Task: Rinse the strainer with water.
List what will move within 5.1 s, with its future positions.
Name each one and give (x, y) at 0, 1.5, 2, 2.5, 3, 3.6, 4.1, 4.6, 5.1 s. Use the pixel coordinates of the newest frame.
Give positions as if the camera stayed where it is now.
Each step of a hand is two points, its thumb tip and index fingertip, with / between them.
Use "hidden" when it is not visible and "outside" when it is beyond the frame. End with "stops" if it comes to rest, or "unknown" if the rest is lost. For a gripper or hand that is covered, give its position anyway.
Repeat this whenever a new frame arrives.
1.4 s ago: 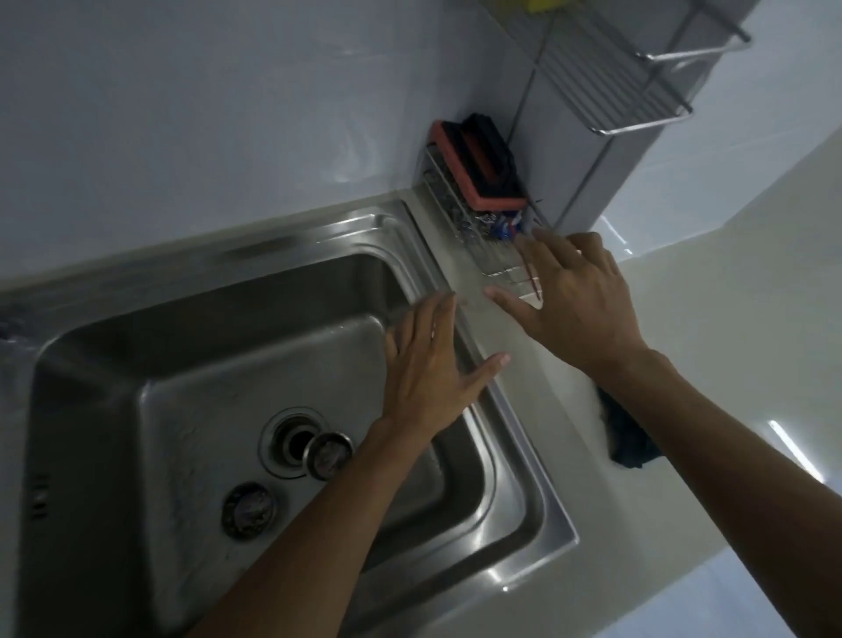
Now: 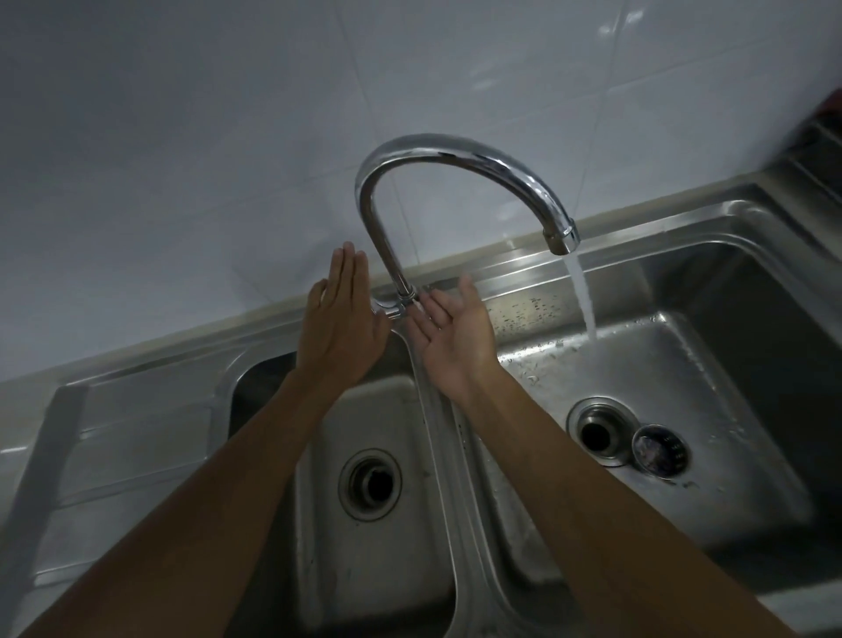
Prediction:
steel strainer cup with solid bottom: (659, 451) (613, 407) (615, 400) (612, 402) (610, 404) (626, 398) (642, 411) (646, 493) (660, 495)
perforated steel strainer basket: (586, 491) (586, 491) (586, 491) (586, 491) (586, 491) (586, 491) (586, 491) (586, 491) (590, 443)
chrome faucet lever: (380, 306) (361, 290) stops
left hand: (377, 308)/(352, 257) (602, 437)/(585, 413) (603, 440)/(582, 409) (546, 445)/(517, 391) (553, 446)/(522, 389) (558, 443)/(523, 389) (555, 445)/(519, 392) stops
right hand: (459, 276)/(427, 294) (618, 432)/(617, 386) (615, 430)/(618, 379) (609, 433)/(613, 376) (601, 434)/(614, 381) (633, 383)/(593, 404) (614, 421)/(645, 412) (643, 523)/(651, 457) (591, 468)/(591, 419)

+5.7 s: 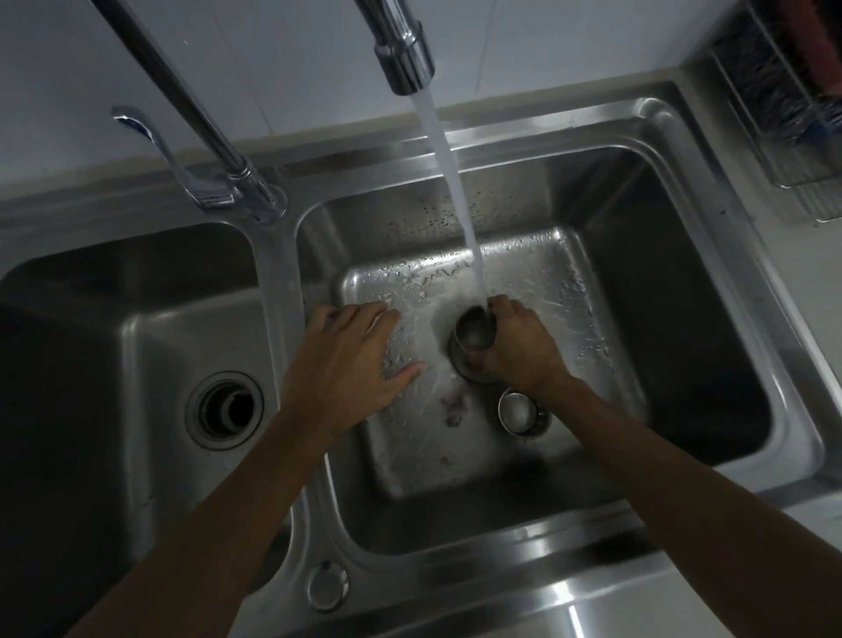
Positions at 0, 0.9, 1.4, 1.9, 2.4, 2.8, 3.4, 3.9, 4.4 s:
perforated steel strainer basket: (475, 332) (469, 323) (489, 303) (498, 319) (473, 321) (481, 336) (503, 318) (477, 365) (450, 420)
right hand: (467, 355)/(490, 312) (455, 354)/(481, 300) (472, 329)/(498, 283) (480, 346)/(507, 292) (461, 355)/(483, 297) (464, 356)/(490, 310) (520, 303)/(477, 332) (469, 359)/(479, 360) (455, 448)/(454, 385)

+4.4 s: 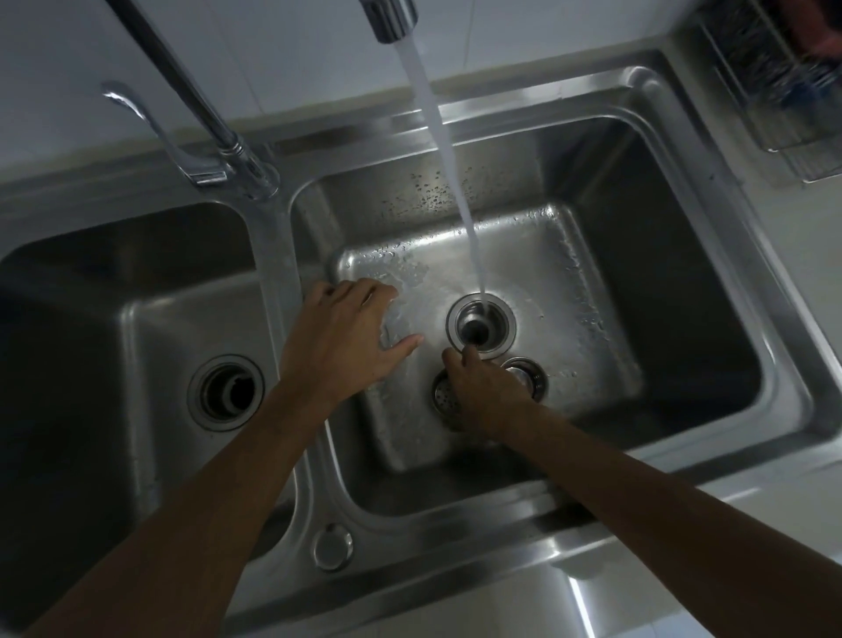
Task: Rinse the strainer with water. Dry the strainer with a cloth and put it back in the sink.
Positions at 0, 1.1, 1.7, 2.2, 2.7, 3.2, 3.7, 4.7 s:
dark green cloth: hidden hidden hidden hidden outside outside outside (569, 253)
chrome faucet lever: (158, 134) (158, 134) (167, 162) (137, 130) hidden hidden hidden (171, 147)
left hand: (417, 336)/(386, 292) (110, 68)/(87, 5) (115, 53)/outside (167, 122)/(65, 32) (532, 344)/(500, 284) outside (752, 346)/(735, 279) (506, 230)/(540, 258)
right hand: (454, 422)/(451, 360) (287, 117)/(268, 144) (282, 138)/(265, 161) (292, 144)/(282, 173) (616, 316)/(614, 295) outside outside (555, 301)/(549, 249)

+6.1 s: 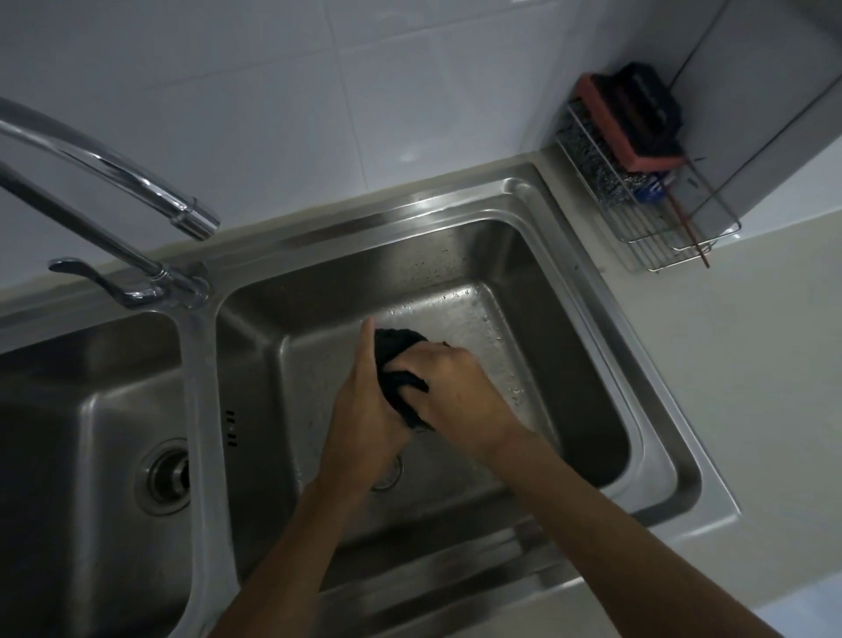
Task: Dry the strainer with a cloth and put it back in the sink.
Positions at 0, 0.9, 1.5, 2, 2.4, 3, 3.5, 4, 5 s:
steel strainer cup with solid bottom: hidden (437, 412) (464, 425) stops
perforated steel strainer basket: (387, 474) (387, 474) (387, 474) (362, 447) (337, 419) (335, 423) (324, 435) (330, 441) (360, 418)
dark green cloth: (401, 371) (493, 395) (532, 389) (414, 436) (355, 425) (379, 457) (331, 415) (350, 466) (631, 360)
left hand: (423, 393)/(366, 315) (461, 439)/(431, 362) (459, 468)/(434, 393) (393, 485)/(392, 441) (326, 403)/(366, 401) (317, 414)/(358, 409) (365, 451)/(306, 350) (339, 475)/(322, 389) (391, 437)/(333, 385)
right hand: (403, 385)/(385, 367) (501, 359)/(483, 352) (541, 355)/(522, 347) (426, 389)/(413, 390) (356, 429)/(337, 395) (384, 399)/(378, 388) (328, 415)/(318, 388) (327, 445)/(297, 439) (648, 329)/(625, 317)

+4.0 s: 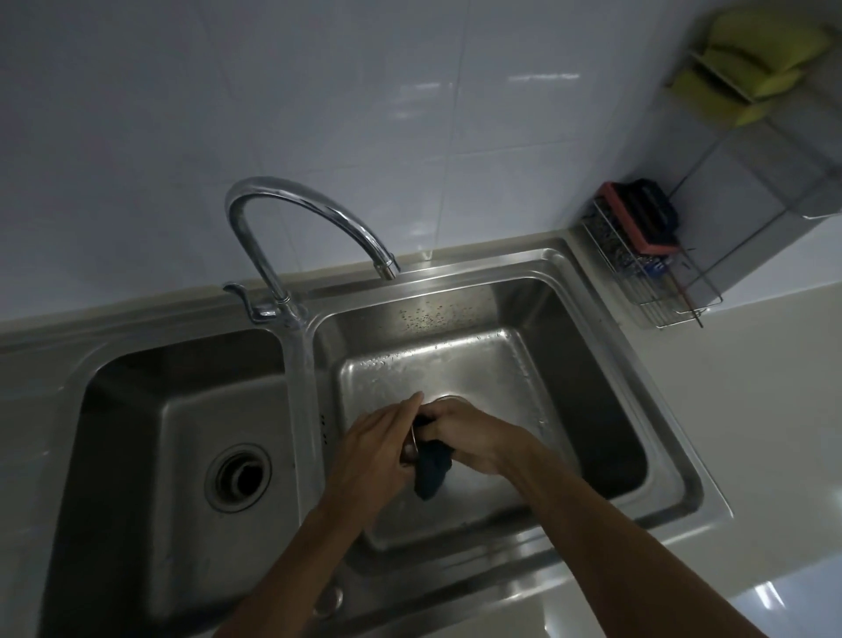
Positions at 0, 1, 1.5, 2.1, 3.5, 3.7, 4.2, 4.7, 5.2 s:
perforated steel strainer basket: (412, 443) (441, 427) (519, 410) (531, 409) (212, 476) (232, 478) (240, 478) stops
dark green cloth: (432, 463) (645, 393) (753, 429) (746, 424) stops
left hand: (421, 471)/(416, 399) (462, 442)/(414, 398) (542, 428)/(497, 381) (558, 428)/(509, 378) (178, 559)/(148, 498) (170, 556)/(141, 499) (178, 556)/(142, 508) (418, 488)/(387, 436) (479, 479)/(448, 426)
right hand: (420, 443)/(397, 436) (663, 368)/(646, 358) (773, 418)/(762, 406) (721, 386)/(733, 371) (197, 506)/(204, 452) (221, 512)/(232, 458) (213, 498)/(218, 458) (461, 462)/(466, 424) (491, 461)/(489, 414)

